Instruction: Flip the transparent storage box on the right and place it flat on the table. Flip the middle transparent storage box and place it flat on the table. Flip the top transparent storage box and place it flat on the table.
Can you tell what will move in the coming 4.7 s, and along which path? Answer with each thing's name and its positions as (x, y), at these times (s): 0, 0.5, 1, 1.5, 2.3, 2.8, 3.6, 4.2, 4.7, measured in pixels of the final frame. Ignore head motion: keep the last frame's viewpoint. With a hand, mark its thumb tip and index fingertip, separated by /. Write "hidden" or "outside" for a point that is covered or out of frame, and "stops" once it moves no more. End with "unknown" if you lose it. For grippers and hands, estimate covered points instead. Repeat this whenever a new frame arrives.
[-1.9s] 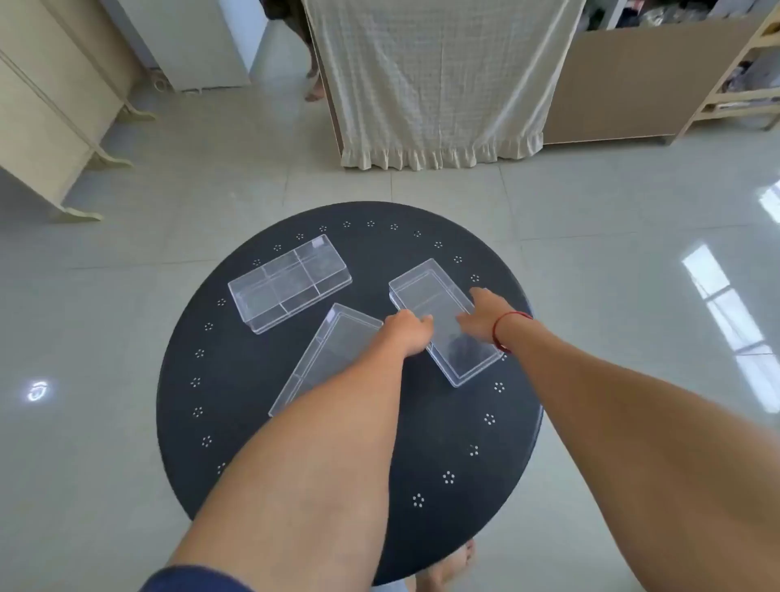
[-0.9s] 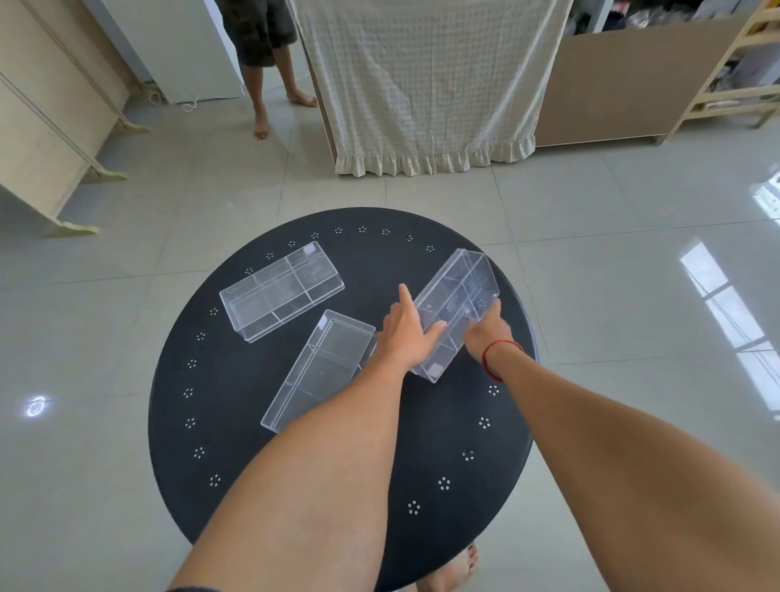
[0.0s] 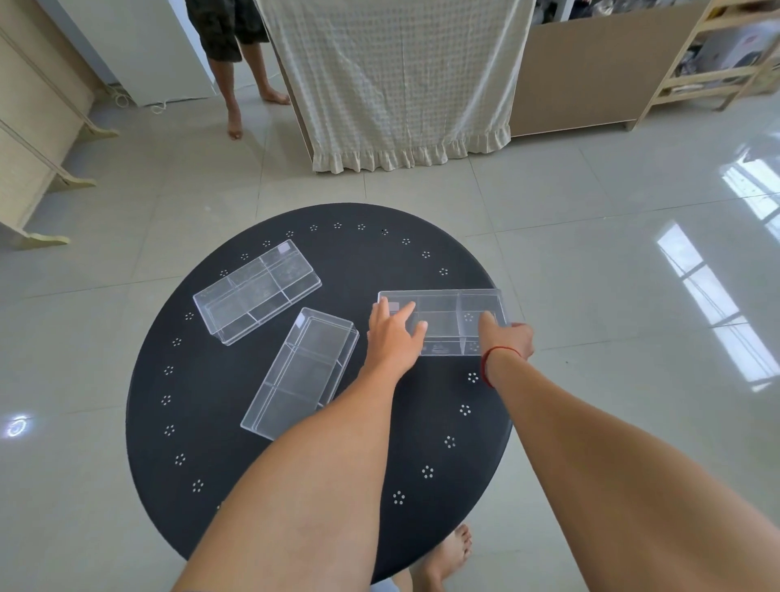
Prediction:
clear three-compartment plastic box: (442, 322) (444, 338) stops
clear three-compartment plastic box: (300, 373) (300, 373) (303, 367) (281, 360) (286, 359) (283, 348) (310, 373) (317, 396) (329, 413)
left hand: (422, 322)/(413, 304) (422, 353)/(413, 321) (311, 375)/(281, 359) (265, 357)/(262, 335) (234, 342)/(211, 343) (204, 328)/(202, 328) (267, 385)/(239, 358) (268, 400)/(250, 363) (233, 311)/(207, 299)
right hand: (489, 317)/(508, 327) (463, 353)/(468, 337) (344, 346)/(342, 318) (306, 347)/(336, 329) (295, 311)/(326, 323) (301, 302)/(317, 307) (328, 378)/(322, 333) (317, 395)/(315, 349) (274, 314)/(285, 285)

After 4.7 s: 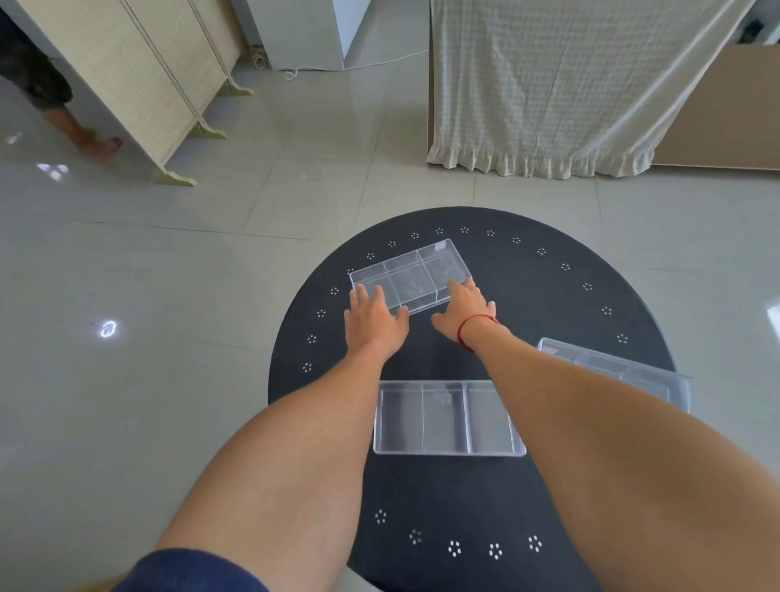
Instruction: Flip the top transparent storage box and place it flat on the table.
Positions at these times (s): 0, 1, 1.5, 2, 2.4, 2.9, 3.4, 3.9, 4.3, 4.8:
clear three-compartment plastic box: (411, 280) (422, 299) (445, 292) (462, 316) (460, 320) (454, 322) (396, 315) (370, 289) (365, 278) (356, 273)
left hand: (401, 304)/(372, 284) (379, 265)/(357, 266) (407, 264)/(400, 271) (433, 306)/(424, 300) (441, 325)/(423, 308) (445, 343)/(426, 310) (383, 325)/(366, 302) (354, 297)/(339, 274) (349, 286)/(335, 264) (351, 277)/(333, 254)
right hand: (437, 317)/(448, 288) (451, 246)/(478, 263) (481, 249)/(495, 260) (495, 307)/(518, 295) (495, 331)/(512, 308) (478, 349)/(472, 315) (414, 328)/(412, 308) (378, 299)/(381, 277) (372, 289)/(377, 268) (374, 282)/(387, 271)

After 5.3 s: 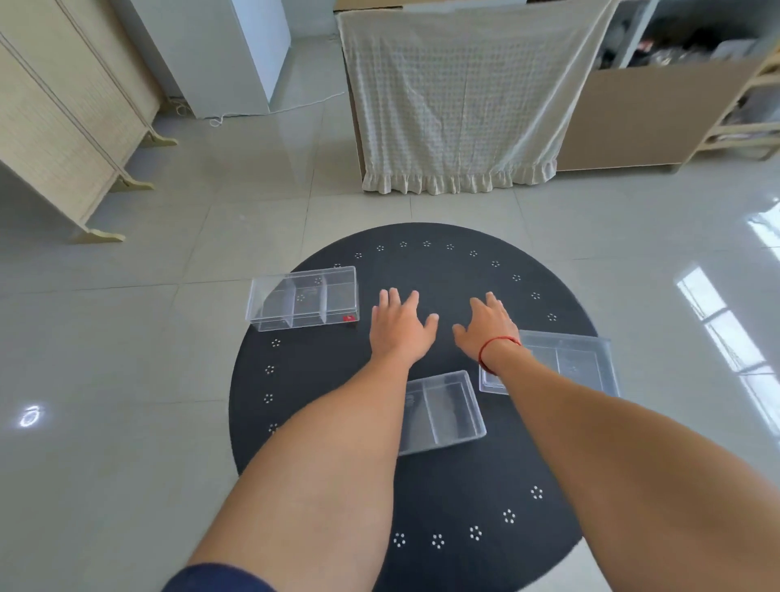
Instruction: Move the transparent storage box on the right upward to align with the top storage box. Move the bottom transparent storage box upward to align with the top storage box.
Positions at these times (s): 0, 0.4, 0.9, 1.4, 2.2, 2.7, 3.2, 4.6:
clear three-compartment plastic box: (558, 363) (540, 363) (473, 331) (380, 350) (309, 350) (307, 343) (305, 341) (300, 341)
clear three-compartment plastic box: (433, 413) (433, 413) (433, 413) (433, 413) (433, 413) (433, 413) (433, 413) (343, 426)
left hand: (433, 311)/(412, 289) (548, 374)/(526, 336) (469, 341)/(454, 305) (372, 364)/(355, 329) (306, 360)/(279, 330) (304, 351)/(279, 323) (302, 348)/(277, 320) (322, 441)/(304, 402)
right hand: (459, 323)/(474, 301) (563, 382)/(571, 344) (490, 342)/(499, 312) (410, 360)/(402, 340) (319, 364)/(325, 338) (316, 357)/(323, 329) (315, 355)/(322, 326) (354, 455)/(363, 401)

